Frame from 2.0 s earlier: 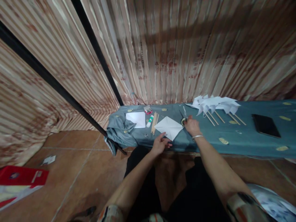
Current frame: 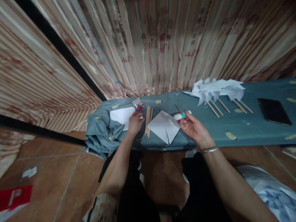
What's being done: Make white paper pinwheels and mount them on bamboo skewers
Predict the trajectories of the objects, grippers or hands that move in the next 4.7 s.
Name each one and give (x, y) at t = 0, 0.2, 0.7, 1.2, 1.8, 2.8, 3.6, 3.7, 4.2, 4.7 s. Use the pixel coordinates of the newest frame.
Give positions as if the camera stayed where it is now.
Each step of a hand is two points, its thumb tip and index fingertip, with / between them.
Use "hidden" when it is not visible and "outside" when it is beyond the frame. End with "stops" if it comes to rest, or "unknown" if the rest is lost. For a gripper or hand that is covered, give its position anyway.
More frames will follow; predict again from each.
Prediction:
green and white glue stick: (183, 115) (180, 115) (178, 115) (172, 117) (170, 118) (166, 119) (169, 120) stops
white glue stick cap: (141, 117) (141, 120) (142, 124) stops
left hand: (142, 119)/(144, 116) (143, 121)/(145, 116) (171, 141)/(170, 128) stops
right hand: (184, 111)/(185, 115) (181, 112)/(183, 115) (175, 114)/(177, 116) (166, 119)/(170, 120) (165, 120)/(169, 119) (162, 122)/(166, 120) (165, 124)/(168, 122) (165, 124)/(168, 122) (166, 123)/(170, 122) (166, 120)/(169, 120)

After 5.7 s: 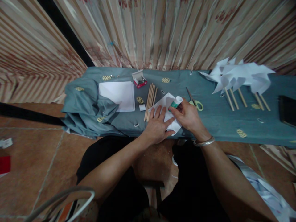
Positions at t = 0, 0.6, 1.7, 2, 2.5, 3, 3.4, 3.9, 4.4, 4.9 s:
green and white glue stick: (175, 104) (206, 99) (175, 108) (173, 110) (171, 112) (164, 116) (139, 100) (143, 101) stops
white glue stick cap: (142, 107) (142, 107) (155, 109) (154, 109) (159, 113) (152, 119) (132, 104) (135, 107) (138, 110) (138, 110)
left hand: (174, 133)/(175, 118) (173, 128)/(173, 110) (155, 114)/(156, 105) (155, 115)/(157, 106) (158, 117)/(160, 110) (158, 121)/(159, 115) (136, 105)/(135, 102) (145, 110)/(141, 102) (166, 131)/(170, 124) (168, 119)/(168, 120)
right hand: (170, 108)/(173, 106) (204, 97)/(207, 98) (177, 109)/(177, 106) (176, 112)/(175, 107) (174, 113)/(173, 110) (166, 117)/(165, 114) (174, 110)/(174, 103) (186, 114)/(185, 108) (181, 125)/(173, 123) (180, 123)/(174, 122)

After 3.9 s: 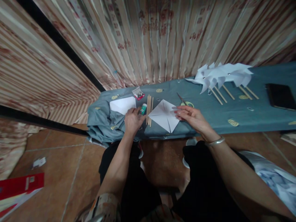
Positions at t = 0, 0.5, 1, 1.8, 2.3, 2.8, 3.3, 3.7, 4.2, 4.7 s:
left hand: (146, 116)/(142, 110) (165, 131)/(168, 124) (165, 120)/(166, 121) (165, 119)/(165, 116) (164, 120)/(165, 117) stops
right hand: (176, 113)/(176, 109) (176, 124)/(170, 123) (175, 122)/(171, 122) (172, 121)/(168, 116) (172, 123)/(168, 118) (172, 123)/(167, 118) stops

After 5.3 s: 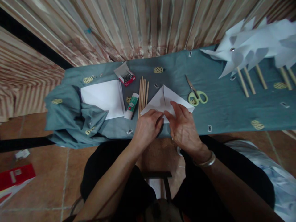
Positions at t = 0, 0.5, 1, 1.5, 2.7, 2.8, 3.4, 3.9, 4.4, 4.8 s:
white paper square with diagonal slits: (166, 108) (166, 109) (166, 111) (171, 114) (170, 115) stops
left hand: (162, 119)/(164, 118) (160, 123)/(164, 120) (157, 123)/(163, 119) (158, 115)/(167, 112) (161, 130)/(165, 126) (159, 130)/(163, 127) (170, 135)/(171, 131) (170, 134)/(170, 132) (167, 135)/(168, 131) (161, 134)/(163, 131)
right hand: (169, 120)/(163, 113) (171, 117)/(162, 114) (183, 108)/(180, 97) (189, 118)/(191, 104) (186, 132)/(181, 127) (189, 132)/(184, 127) (177, 136)/(173, 131) (187, 136)/(182, 132) (187, 137)/(182, 133) (185, 138)/(182, 132)

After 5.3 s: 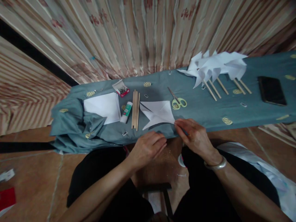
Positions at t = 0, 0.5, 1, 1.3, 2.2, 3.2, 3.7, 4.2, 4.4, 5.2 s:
green-handled scissors: (176, 99) (176, 99) (177, 102) (176, 109) (170, 125) (164, 130) stops
white paper square with diagonal slits: (158, 114) (151, 117) (155, 111) (144, 102) (136, 96) (145, 101) stops
left hand: (165, 145)/(167, 142) (158, 124)/(155, 123) (159, 122)/(154, 117) (150, 114)/(146, 107) (145, 107)/(141, 103) (153, 113)/(147, 106) (153, 113)/(147, 105) (153, 113)/(147, 109) stops
right hand: (176, 128)/(172, 125) (169, 127)/(166, 121) (175, 107)/(179, 104) (177, 113)/(180, 110) (174, 131)/(168, 126) (164, 135)/(158, 129) stops

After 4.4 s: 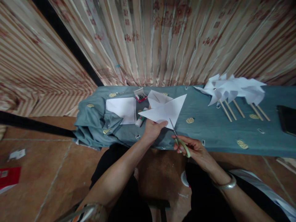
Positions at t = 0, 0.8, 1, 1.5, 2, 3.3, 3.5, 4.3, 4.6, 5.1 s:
white paper square with diagonal slits: (163, 110) (162, 111) (164, 111) (166, 112) (168, 114) (170, 115) (170, 115) (170, 115) (172, 115) (173, 115)
left hand: (169, 122)/(164, 116) (170, 122)/(164, 116) (170, 123)/(165, 117) (172, 125)/(168, 117) (174, 127)/(169, 122) (177, 129)/(170, 124) (176, 129)/(170, 124) (177, 129)/(170, 123) (177, 130)/(170, 124) (177, 132)/(171, 127)
right hand: (177, 147)/(171, 138) (177, 146)/(171, 139) (177, 146)/(172, 138) (178, 145)/(173, 138) (179, 145)/(173, 138) (178, 143)/(176, 138) (178, 143)/(176, 138) (179, 143)/(177, 140) (178, 142)/(177, 142) (178, 142)/(177, 143)

